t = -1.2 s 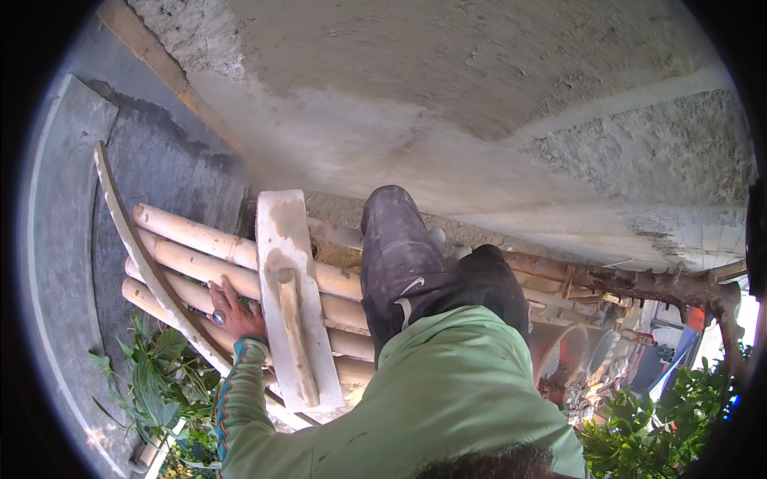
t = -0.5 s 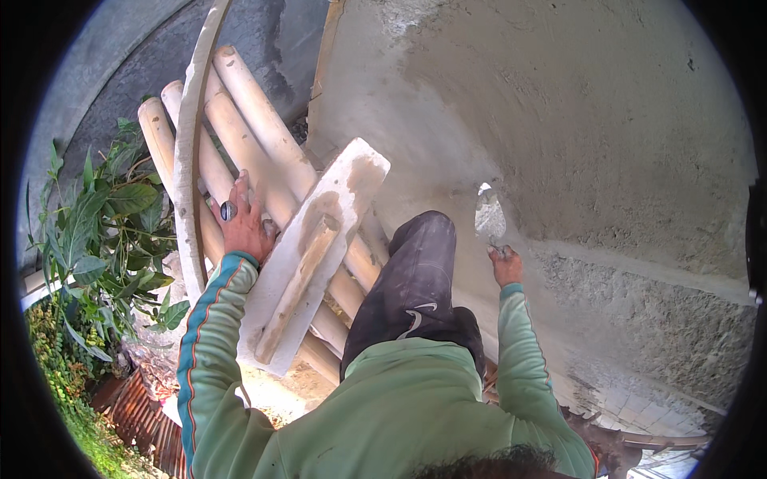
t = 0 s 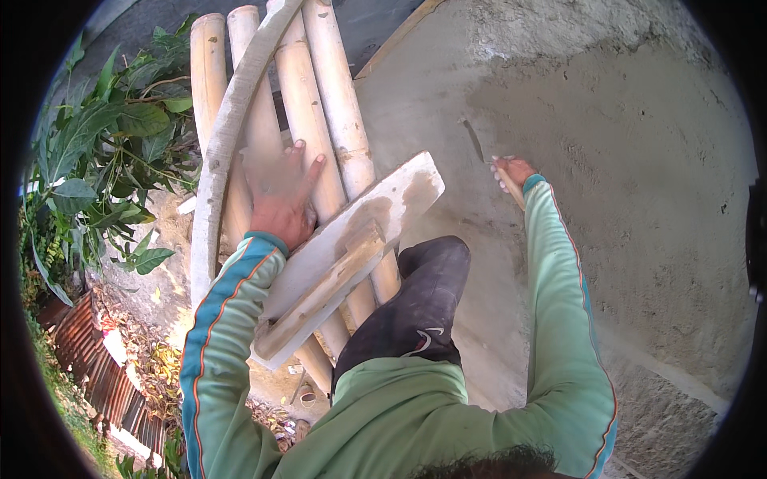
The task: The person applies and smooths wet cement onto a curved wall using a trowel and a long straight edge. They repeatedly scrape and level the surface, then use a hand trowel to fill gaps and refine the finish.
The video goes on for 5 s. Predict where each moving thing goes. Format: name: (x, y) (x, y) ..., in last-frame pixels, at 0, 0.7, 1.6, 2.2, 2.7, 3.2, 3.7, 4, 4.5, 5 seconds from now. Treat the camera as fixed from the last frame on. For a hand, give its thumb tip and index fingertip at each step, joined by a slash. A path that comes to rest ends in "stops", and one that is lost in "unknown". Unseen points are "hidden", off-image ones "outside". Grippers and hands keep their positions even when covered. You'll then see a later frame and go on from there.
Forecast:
pointed metal hand trowel: (482, 152) (506, 134) (505, 115) (519, 160) (511, 145) (514, 132) (513, 205) (537, 330) hidden hidden
left hand: (304, 209)/(320, 157) (306, 209)/(321, 159) (307, 209)/(323, 159) (304, 207)/(321, 157) (303, 206)/(320, 157) (306, 206)/(320, 157) (296, 209)/(316, 157) (293, 208)/(309, 154) (286, 192)/(303, 151) (324, 243)/(320, 200)
right hand: (498, 156)/(497, 168) (510, 151)/(514, 159) (503, 129)/(510, 134) (518, 173)/(525, 180) (514, 161)/(513, 168) (518, 152)/(528, 153) (514, 234)/(512, 240) (516, 356)/(521, 358) outside (467, 428)/(472, 427)

